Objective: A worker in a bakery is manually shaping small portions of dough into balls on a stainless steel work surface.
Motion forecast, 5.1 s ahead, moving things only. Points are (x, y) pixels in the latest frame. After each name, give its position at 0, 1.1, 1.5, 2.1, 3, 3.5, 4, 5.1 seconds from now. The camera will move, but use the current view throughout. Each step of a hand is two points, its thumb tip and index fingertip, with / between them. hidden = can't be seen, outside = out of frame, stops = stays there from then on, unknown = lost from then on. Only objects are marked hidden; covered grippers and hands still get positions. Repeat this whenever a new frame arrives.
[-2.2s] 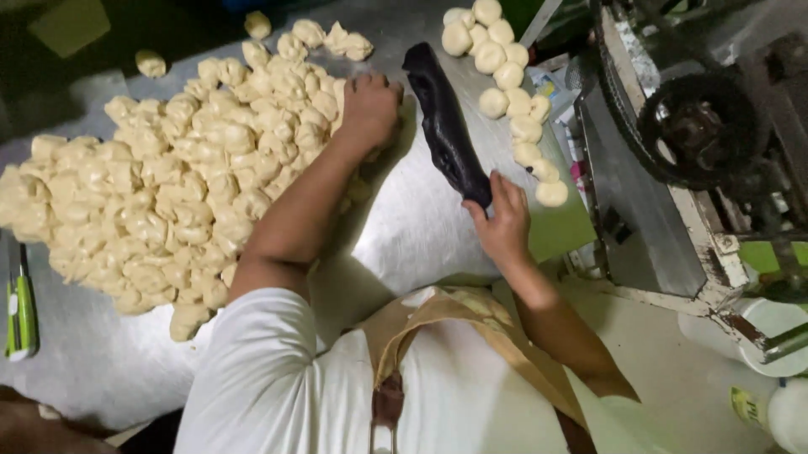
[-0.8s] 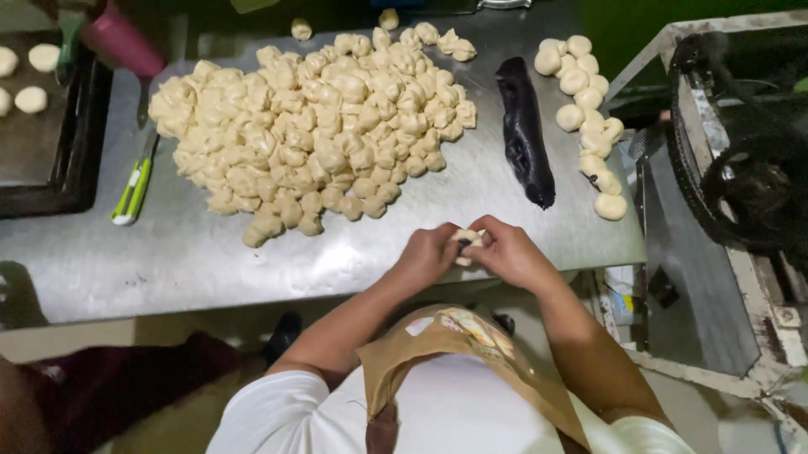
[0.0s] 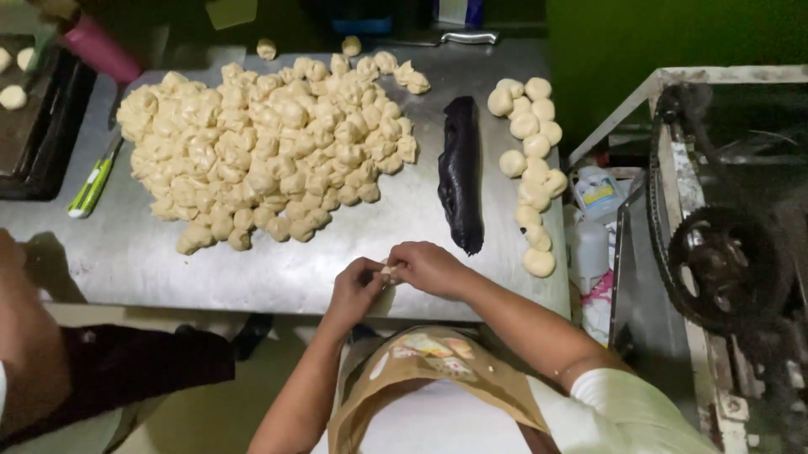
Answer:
pale dough piece: (412, 78) (382, 202) (370, 249) (378, 226) (381, 256) (387, 267) (392, 246) hidden
left hand: (382, 273)/(382, 265) (416, 63)/(410, 58) (370, 226)/(370, 221) (372, 202)/(374, 196) (373, 272)/(372, 240) (380, 294)/(374, 254) (380, 252)/(387, 239) (365, 226)/(363, 225)
right hand: (392, 270)/(391, 264) (448, 223)/(486, 199) (459, 227)/(475, 214) (436, 257)/(443, 258) (382, 267)/(371, 239) (385, 268)/(381, 261) (390, 248)/(397, 236) (448, 227)/(484, 214)

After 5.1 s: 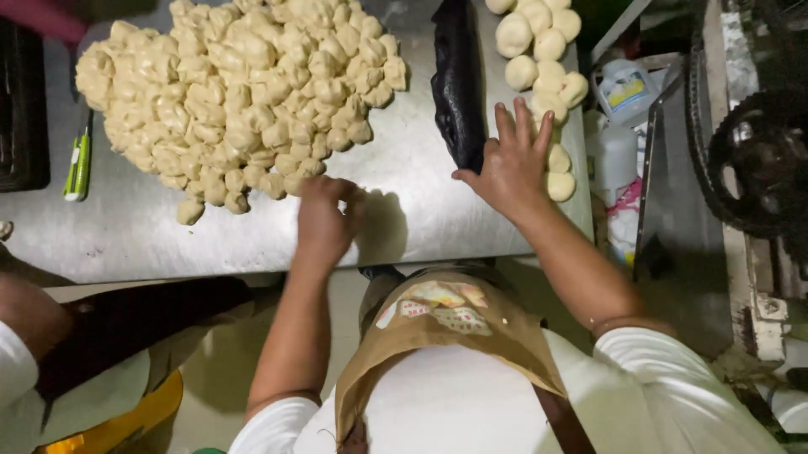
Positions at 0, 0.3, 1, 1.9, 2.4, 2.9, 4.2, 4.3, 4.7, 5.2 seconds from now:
pale dough piece: hidden (388, 202) (377, 226) (408, 207) (396, 215) hidden hidden hidden hidden hidden
pale dough piece: hidden hidden hidden hidden hidden hidden (383, 221) (387, 228) (414, 212) (406, 188)
left hand: (361, 191)/(359, 190) (412, 242)/(394, 214) (360, 228)/(373, 195) (406, 230)/(389, 194) (396, 117)/(395, 117) (397, 48)/(398, 38) (364, 235)/(381, 205) (359, 234)/(370, 200) (392, 252)/(398, 195) (410, 221)/(394, 183)
right hand: (452, 177)/(491, 156) (464, 175)/(480, 171) (389, 233)/(388, 219) (407, 206)/(412, 185) (400, 220)/(403, 192) (466, 140)/(497, 104) (387, 231)/(387, 198) (391, 239)/(389, 217) (415, 219)/(418, 202) (404, 187)/(410, 171)

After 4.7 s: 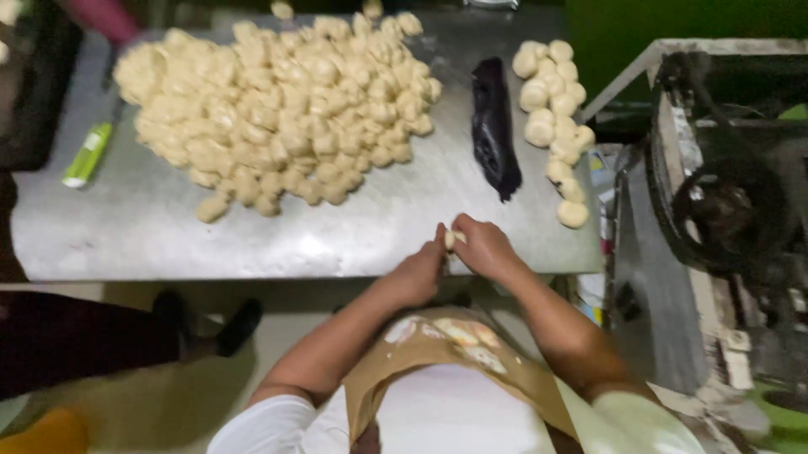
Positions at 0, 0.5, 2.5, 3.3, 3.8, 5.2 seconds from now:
dark purple filling log: (494, 127) (494, 127) (481, 138) stops
pale dough piece: (452, 238) (447, 215) hidden hidden hidden hidden
pale dough piece: hidden hidden hidden (409, 247) (453, 249) hidden
left hand: (432, 273)/(439, 221) (450, 245)/(433, 212) unknown
right hand: (452, 246)/(453, 231) (447, 213)/(450, 202) (503, 206)/(512, 209) (413, 257)/(413, 229) (455, 246)/(448, 235) (474, 194)/(514, 162)

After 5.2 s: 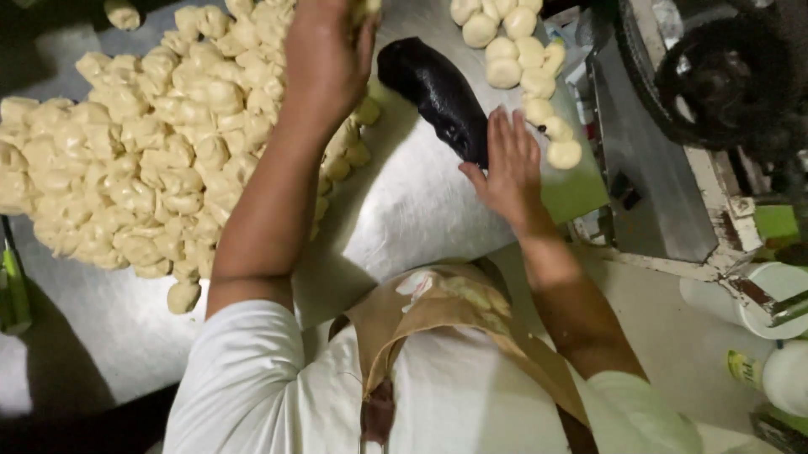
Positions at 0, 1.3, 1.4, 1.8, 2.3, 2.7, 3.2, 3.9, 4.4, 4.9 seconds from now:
dark purple filling log: (441, 97) (441, 97) (441, 97) (441, 97) (441, 97) (441, 97) (425, 84) (483, 123) (461, 168) (461, 168)
pale dough piece: (369, 8) (438, 234) (437, 238) (463, 212) (465, 207) (470, 190) hidden hidden hidden hidden
pale dough piece: hidden hidden hidden hidden hidden hidden (295, 91) (429, 213) (430, 246) (461, 228)
left hand: (370, 24)/(366, 17) (438, 239)/(442, 230) (437, 244)/(445, 234) (450, 219)/(455, 190) (460, 224)/(457, 217) (366, 132)/(358, 110) (297, 101)/(304, 95) (478, 269)/(445, 225) (416, 264)/(423, 223) (439, 265)/(442, 212)
right hand: (461, 162)/(496, 113) (465, 276)/(445, 225) (455, 266)/(445, 229) (464, 222)/(457, 216) (471, 211)/(470, 206) (497, 192)/(490, 182) (437, 137)/(458, 82) (480, 189)/(492, 182) (430, 247)/(426, 217) (458, 231)/(454, 217)

